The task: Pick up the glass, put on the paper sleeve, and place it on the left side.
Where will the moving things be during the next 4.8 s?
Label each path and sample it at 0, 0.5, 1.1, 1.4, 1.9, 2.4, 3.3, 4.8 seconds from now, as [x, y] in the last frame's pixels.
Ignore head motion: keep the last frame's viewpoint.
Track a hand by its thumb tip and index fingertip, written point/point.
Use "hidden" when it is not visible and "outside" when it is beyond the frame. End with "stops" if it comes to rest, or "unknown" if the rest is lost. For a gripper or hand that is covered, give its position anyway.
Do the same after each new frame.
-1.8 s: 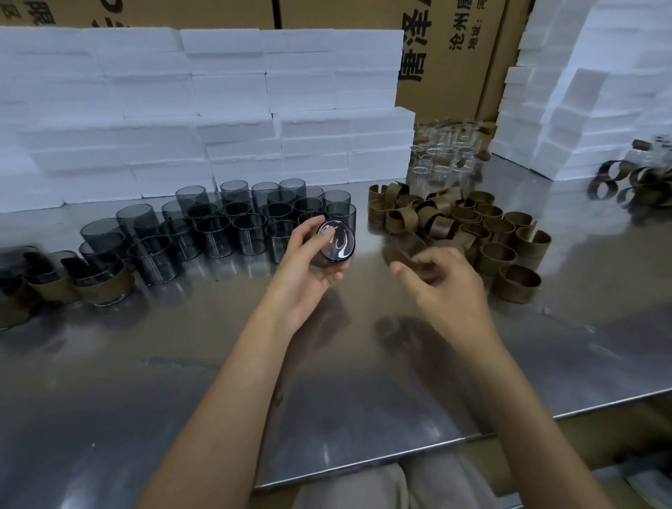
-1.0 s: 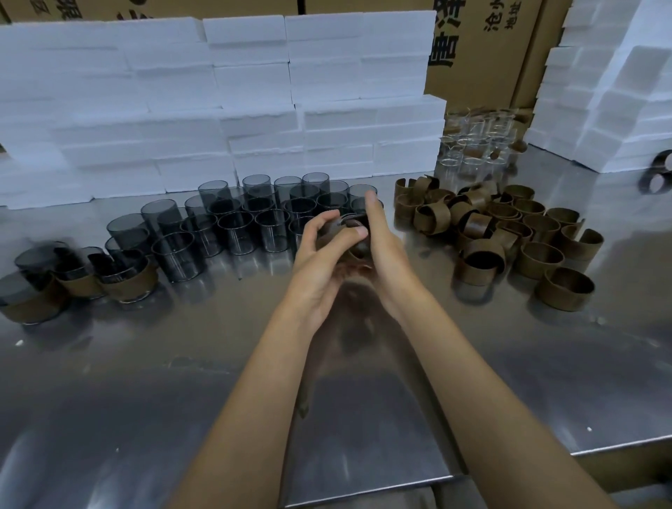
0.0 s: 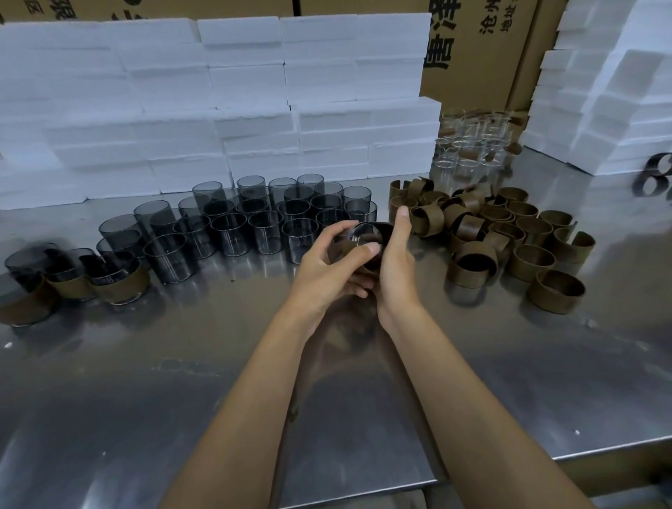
smoky gray glass: [362, 246] [351, 252] [352, 273] [361, 278] [361, 286] [355, 264] [367, 267] [339, 224]
brown paper sleeve: [357, 252] [352, 259] [353, 290] [361, 271] [361, 269] [350, 268] [363, 269] [339, 227]
left hand: [378, 250]/[366, 226] [335, 212]/[342, 242] [339, 230]/[353, 247] [353, 236]/[358, 252] [353, 234]/[357, 251] [350, 204]/[366, 234] [340, 218]/[375, 244] [317, 227]/[334, 222]
right hand: [398, 210]/[354, 235] [369, 231]/[347, 240] [369, 222]/[342, 252] [361, 224]/[363, 254] [353, 230]/[364, 255] [353, 231]/[322, 249] [390, 211]/[338, 252] [360, 237]/[358, 216]

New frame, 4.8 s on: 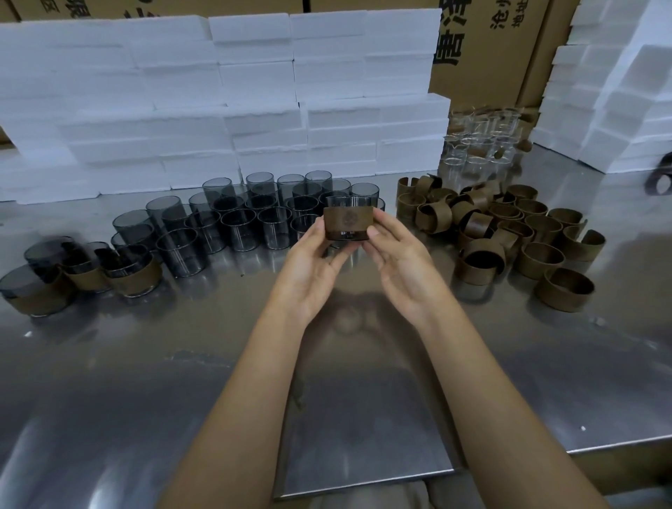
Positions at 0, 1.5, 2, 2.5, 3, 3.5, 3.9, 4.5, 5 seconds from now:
smoky gray glass: [348, 219] [146, 273] [149, 278] stops
brown paper sleeve: [348, 222] [154, 280] [152, 288] stops
smoky gray glass: [303, 228] [303, 228] [308, 234] [372, 216] [387, 219] [368, 226] [378, 233] [368, 226] [376, 217]
left hand: [325, 223]/[343, 219] [180, 282]/[102, 277] [336, 243]/[289, 233] [362, 215]/[354, 221] [372, 219]/[367, 221] [378, 213]/[370, 213] [376, 222]/[381, 227] [371, 215]/[356, 208] [375, 247]/[365, 200]
right hand: [368, 233]/[366, 213] [359, 251]/[354, 242] [361, 251]/[356, 242] [391, 205]/[357, 222] [412, 214]/[369, 220] [382, 218]/[374, 211] [397, 199]/[336, 237] [389, 216]/[363, 221] [395, 220]/[367, 222]

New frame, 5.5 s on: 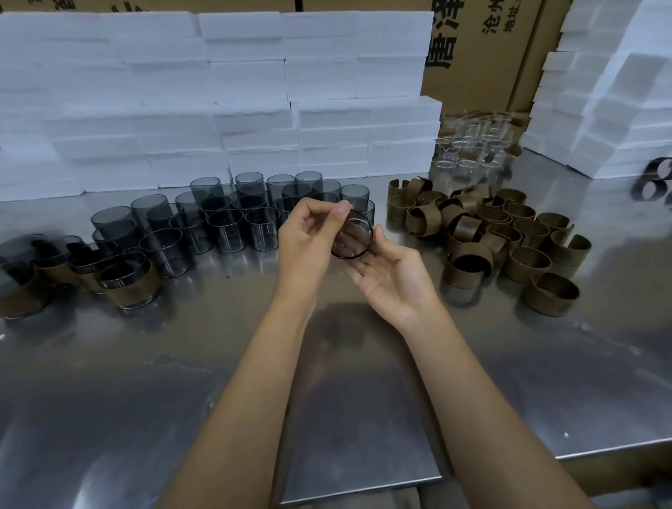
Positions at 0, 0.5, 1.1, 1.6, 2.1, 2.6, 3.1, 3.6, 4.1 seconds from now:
smoky gray glass: [351, 233] [373, 225] [343, 221] [349, 233] [346, 238] [345, 235] [330, 229] [334, 235] [346, 239]
brown paper sleeve: hidden hidden hidden hidden hidden [427, 199] [408, 187] [356, 237] [359, 242]
brown paper sleeve: [422, 219] [422, 219] [422, 219] [422, 219] [422, 219] [406, 213] [363, 255] hidden hidden
left hand: [346, 209]/[341, 210] [364, 241]/[366, 203] [323, 202]/[339, 196] [343, 208]/[360, 216] [344, 218]/[345, 220] [344, 217]/[342, 213] [324, 210]/[330, 210] [336, 210]/[347, 219] [365, 234]/[352, 215]
right hand: [371, 229]/[343, 231] [389, 226]/[366, 222] [338, 224]/[351, 203] [370, 213]/[364, 216] [412, 227]/[437, 207] [419, 205]/[434, 191] [406, 199]/[424, 198] [374, 227]/[363, 221] [370, 216]/[359, 203]

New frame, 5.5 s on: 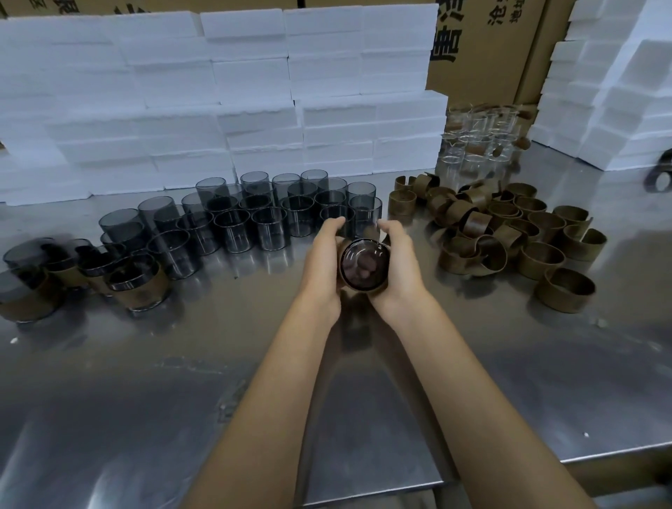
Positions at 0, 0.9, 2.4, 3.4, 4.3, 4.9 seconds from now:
smoky gray glass: [138, 282] [138, 282] [138, 282] [138, 282] [138, 282] [69, 305]
brown paper sleeve: [141, 293] [141, 293] [141, 293] [141, 293] [141, 293] [71, 319]
smoky gray glass: [363, 263] [365, 274] [372, 226] [329, 237] [202, 283] [136, 280]
brown paper sleeve: [363, 273] [365, 278] [391, 229] [329, 240] [206, 297] [140, 293]
left hand: [351, 222]/[362, 242] [347, 220]/[342, 254] [388, 237]/[359, 205] [313, 216]/[339, 228] [234, 273]/[193, 264] [161, 277]/[123, 261]
right hand: [370, 224]/[348, 231] [375, 215]/[364, 244] [407, 215]/[362, 215] [338, 250]/[341, 217] [335, 255]/[341, 242] [350, 258]/[347, 250]

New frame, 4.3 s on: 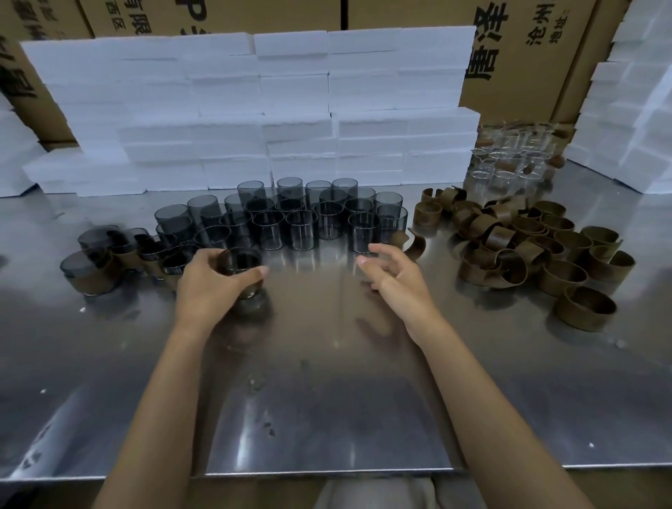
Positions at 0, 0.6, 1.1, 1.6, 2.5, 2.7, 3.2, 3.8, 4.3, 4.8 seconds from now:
smoky gray glass: [176, 267] [131, 282] [124, 282] stops
brown paper sleeve: [174, 278] [132, 294] [127, 293] stops
smoky gray glass: [240, 273] [185, 265] [178, 267] stops
brown paper sleeve: [243, 285] [188, 277] [180, 276] stops
smoky gray glass: [362, 232] [362, 232] [362, 232] [368, 228] [380, 224] [376, 224] [369, 226] [382, 232] [381, 237] [374, 237]
left hand: [268, 267]/[232, 257] [204, 265]/[175, 249] [317, 259]/[311, 234] [382, 234]/[347, 220] [375, 214]/[381, 225] [365, 218]/[356, 210] [384, 216]/[380, 214] [379, 228]/[375, 223] [371, 226]/[386, 217] [392, 258]/[385, 220]
right hand: [360, 257]/[366, 247] [373, 262]/[371, 255] [393, 255]/[392, 245] [401, 252]/[398, 244] [391, 204]/[359, 220] [396, 205]/[367, 214] [386, 220]/[387, 201] [401, 206]/[354, 233] [395, 223]/[359, 228] [393, 227]/[367, 237]

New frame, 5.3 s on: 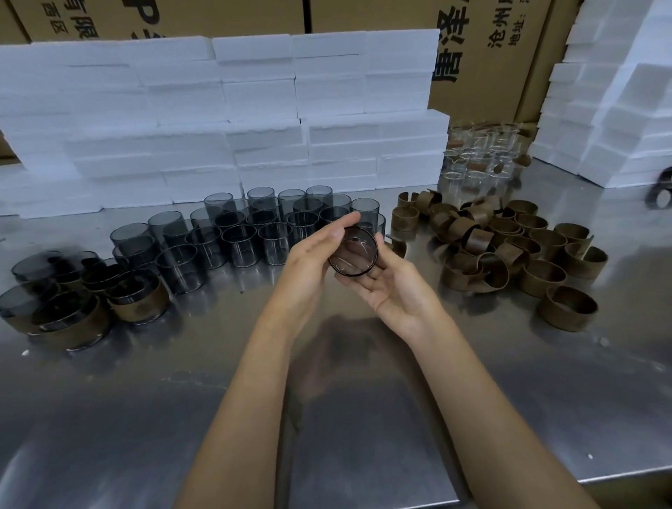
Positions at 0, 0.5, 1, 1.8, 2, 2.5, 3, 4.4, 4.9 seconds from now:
smoky gray glass: [353, 252] [350, 239] [346, 251] [337, 253] [330, 256] [331, 254] [343, 256] [359, 274] [359, 291]
brown paper sleeve: [396, 248] [396, 248] [396, 248] [396, 248] [396, 248] [359, 251] [356, 257] [359, 284] [357, 309]
left hand: [341, 232]/[357, 219] [375, 259]/[353, 216] [326, 225]/[358, 234] [334, 233]/[338, 231] [327, 235]/[328, 234] [353, 235]/[336, 227] [363, 248]/[352, 230] [337, 237]/[353, 254] [343, 252]/[354, 260]
right hand: [372, 237]/[349, 246] [374, 230]/[347, 246] [327, 250]/[346, 232] [389, 243]/[377, 230] [414, 262]/[417, 220] [377, 244]/[368, 230] [366, 247]/[354, 225] [381, 228]/[358, 251] [357, 248]/[350, 265]

